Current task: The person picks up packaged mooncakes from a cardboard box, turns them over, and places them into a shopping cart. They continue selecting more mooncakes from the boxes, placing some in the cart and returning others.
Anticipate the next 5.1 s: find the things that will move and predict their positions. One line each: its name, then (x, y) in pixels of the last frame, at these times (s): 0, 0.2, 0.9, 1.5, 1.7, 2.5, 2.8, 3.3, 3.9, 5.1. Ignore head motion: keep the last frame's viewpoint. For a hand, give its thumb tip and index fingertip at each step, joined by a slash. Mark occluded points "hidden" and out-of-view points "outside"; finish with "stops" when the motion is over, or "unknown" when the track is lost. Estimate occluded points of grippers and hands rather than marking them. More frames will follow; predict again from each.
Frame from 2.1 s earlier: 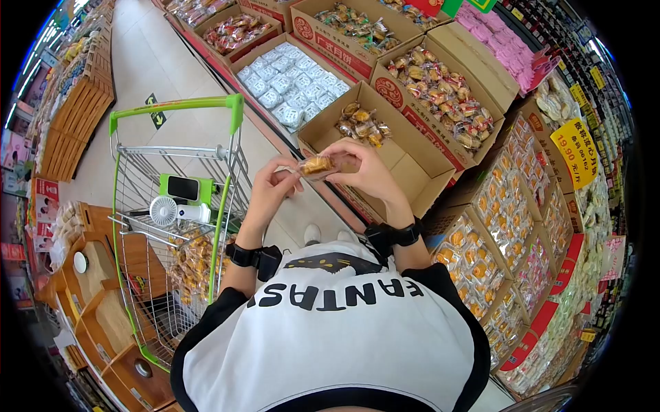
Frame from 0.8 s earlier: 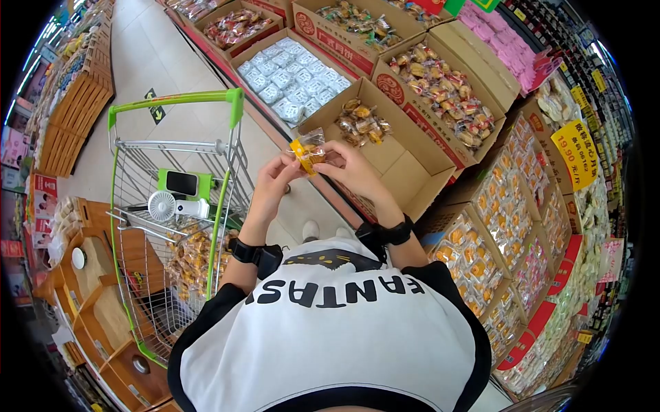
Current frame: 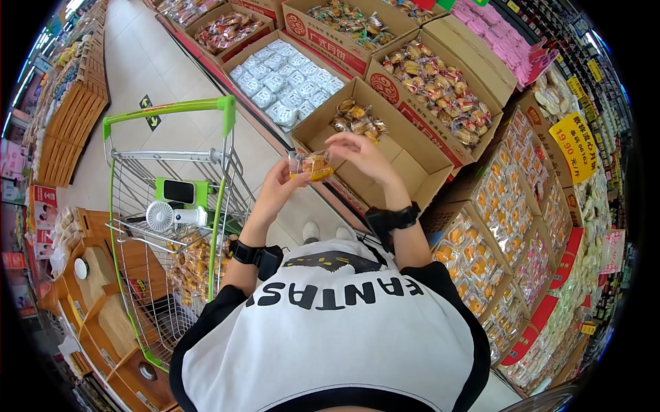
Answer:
yellow-label wrapped mooncake: (313, 167) (318, 165) (310, 165) (311, 167) (310, 166) (313, 166) (315, 159) (311, 152) (316, 154) (299, 164)
yellow-label wrapped mooncake: hidden hidden hidden (348, 137) (350, 137) (355, 140) (356, 147) (366, 159) (344, 153) (319, 163)
left hand: (307, 173)/(303, 167) (302, 168)/(301, 166) (293, 169)/(291, 171) (295, 171)/(291, 171) (295, 171)/(291, 171) (296, 170)/(294, 172) (297, 165)/(295, 168) (293, 158)/(293, 160) (300, 158)/(299, 160) (295, 174)/(296, 170)
right hand: (333, 148)/(328, 144) (341, 121)/(333, 122) (342, 139)/(344, 135) (346, 143)/(346, 138) (350, 147)/(349, 141) (358, 148)/(358, 145) (363, 141)/(366, 140) (380, 138)/(381, 138) (360, 135)/(360, 140) (333, 143)/(335, 148)

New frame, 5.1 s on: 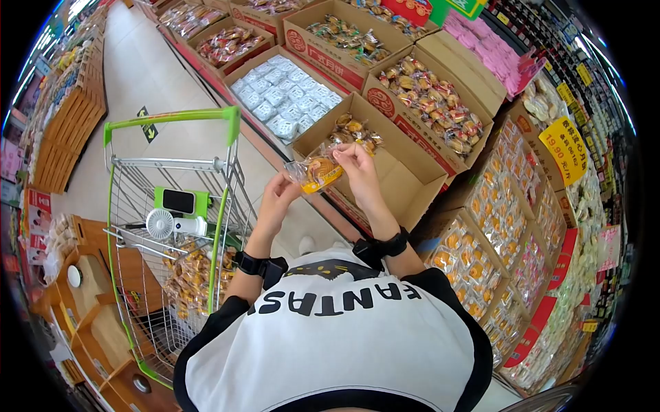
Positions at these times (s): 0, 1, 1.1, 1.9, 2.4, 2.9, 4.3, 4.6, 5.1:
yellow-label wrapped mooncake: (303, 172) (195, 254) (193, 265) (168, 305) hidden hidden hidden hidden hidden
yellow-label wrapped mooncake: (323, 170) (196, 251) (192, 263) (169, 301) hidden hidden hidden hidden hidden
left hand: (299, 181)/(301, 178) (198, 263)/(190, 263) (196, 274)/(186, 274) (168, 316)/(167, 312) (181, 300)/(180, 295) (190, 245)/(194, 240) (293, 164)/(300, 164) (290, 161)/(297, 161) (286, 163)/(293, 164)
right hand: (336, 152)/(338, 156) (194, 236)/(200, 233) (190, 248)/(195, 245) (167, 295)/(165, 290) (210, 294)/(206, 295) (219, 267)/(214, 265) (369, 151)/(373, 143) (362, 157)/(360, 141) (354, 163)/(350, 151)

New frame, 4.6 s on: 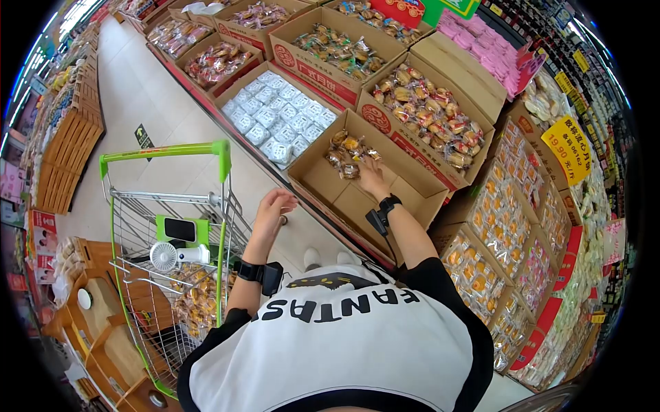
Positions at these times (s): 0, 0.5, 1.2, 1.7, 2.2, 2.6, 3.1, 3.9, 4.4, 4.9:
yellow-label wrapped mooncake: (351, 169) (352, 167) (323, 195) (308, 203) (301, 209) (300, 214) (297, 212) (298, 220) (298, 221) (282, 235)
yellow-label wrapped mooncake: hidden hidden (372, 155) (372, 155) (374, 156) (372, 158) (362, 157) (352, 181) (338, 207) (284, 245)
left hand: (285, 193)/(292, 193) (281, 195)/(288, 195) (313, 190)/(315, 184) (305, 196)/(301, 192) (295, 201)/(291, 198) (295, 207)/(290, 204) (293, 207)/(289, 203) (280, 210)/(286, 204) (278, 213)/(287, 207) (263, 218)/(274, 208)
right hand: (360, 176)/(357, 159) (352, 182)/(347, 170) (333, 200)/(325, 183) (358, 169)/(360, 159) (367, 163)/(377, 151) (369, 163)/(376, 161) (360, 160)/(367, 158) (351, 170)/(350, 154) (338, 186)/(336, 177) (295, 234)/(294, 218)

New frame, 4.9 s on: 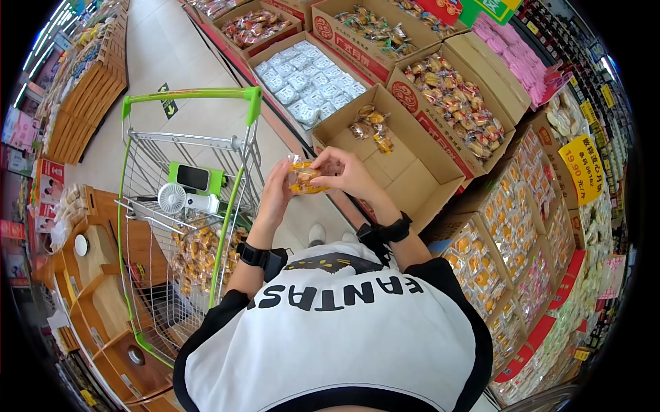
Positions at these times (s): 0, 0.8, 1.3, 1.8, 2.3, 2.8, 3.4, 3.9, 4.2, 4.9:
yellow-label wrapped mooncake: (301, 181) (273, 210) (250, 211) (221, 232) (209, 279) (195, 288) hidden hidden hidden hidden
yellow-label wrapped mooncake: (309, 172) (269, 208) (234, 216) (198, 242) (189, 283) (175, 292) hidden hidden hidden hidden
left hand: (285, 161)/(298, 155) (266, 195)/(266, 185) (246, 214)/(239, 193) (226, 244)/(201, 218) (206, 279)/(197, 272) (195, 291)/(195, 287) (195, 268)/(198, 261) (224, 211)/(231, 205) (253, 182)/(262, 178) (313, 158)/(320, 159)
right hand: (315, 181)/(317, 165) (281, 213)/(277, 196) (256, 206)/(251, 189) (224, 233)/(215, 208) (210, 272)/(203, 254) (191, 279)/(191, 267) (221, 255)/(218, 257) (251, 214)/(257, 213) (278, 193)/(284, 193) (377, 121)/(364, 140)

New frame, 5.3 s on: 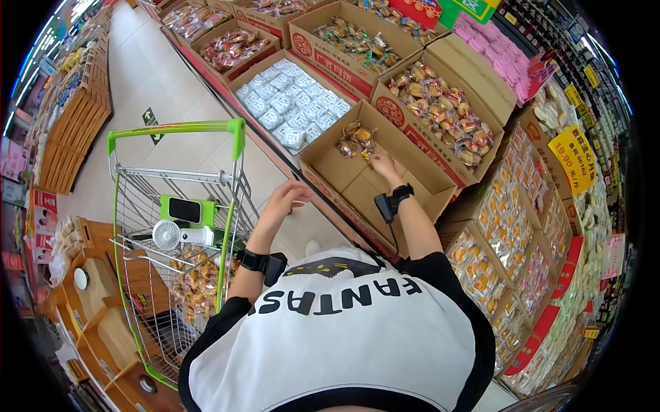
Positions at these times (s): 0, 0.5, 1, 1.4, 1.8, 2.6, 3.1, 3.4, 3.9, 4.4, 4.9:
yellow-label wrapped mooncake: (368, 153) (369, 154) (368, 159) (368, 163) (334, 167) (310, 187) (304, 194) (302, 198) (303, 191) (292, 176) (287, 181)
yellow-label wrapped mooncake: hidden (363, 135) (363, 135) (363, 135) (363, 135) (363, 135) (362, 136) (361, 137) (351, 143) (344, 142) (345, 147)
left hand: (300, 186)/(308, 186) (303, 181)/(310, 181) (312, 180)/(319, 180) (308, 183)/(315, 182) (313, 173)/(317, 169) (303, 176)/(306, 167) (297, 183)/(299, 173) (295, 187)/(296, 177) (294, 182)/(296, 165) (270, 172)/(271, 151) (263, 177)/(266, 154)
right hand: (368, 156)/(367, 156) (360, 167)/(362, 162) (359, 171)/(363, 160) (357, 167)/(363, 159) (334, 177)/(325, 164) (361, 149)/(364, 139) (354, 143)/(361, 125) (355, 143)/(359, 130) (358, 138)/(354, 139) (356, 146)/(349, 144) (363, 145)/(357, 124)

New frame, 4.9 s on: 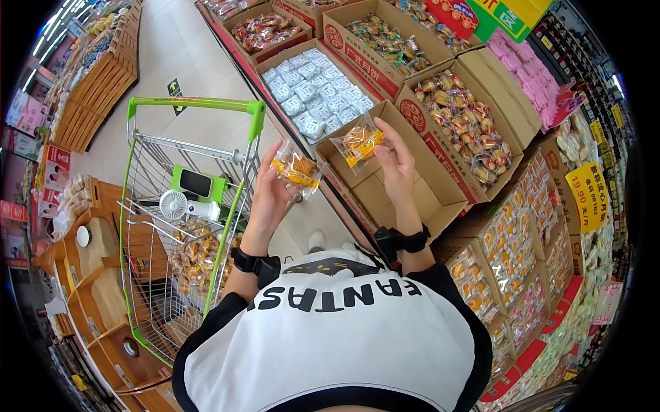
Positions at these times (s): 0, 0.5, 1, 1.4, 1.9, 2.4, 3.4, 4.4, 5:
yellow-label wrapped mooncake: (297, 169) (291, 171) (281, 169) (272, 179) (233, 204) (199, 257) hidden hidden hidden
yellow-label wrapped mooncake: (360, 143) (348, 153) (289, 170) (278, 177) (236, 204) (199, 256) hidden hidden hidden
left hand: (274, 161)/(281, 139) (271, 166)/(273, 142) (267, 172)/(262, 144) (280, 192)/(251, 155) (232, 213)/(213, 189) (200, 261)/(190, 249) (193, 270)/(196, 263) (269, 187)/(277, 184) (297, 178)/(305, 177)
right hand: (378, 145)/(375, 123) (366, 153)/(364, 136) (305, 191)/(307, 168) (288, 196)/(296, 172) (257, 198)/(258, 173) (206, 250)/(202, 238) (221, 257)/(221, 253) (295, 193)/(301, 194) (371, 158)/(376, 154)

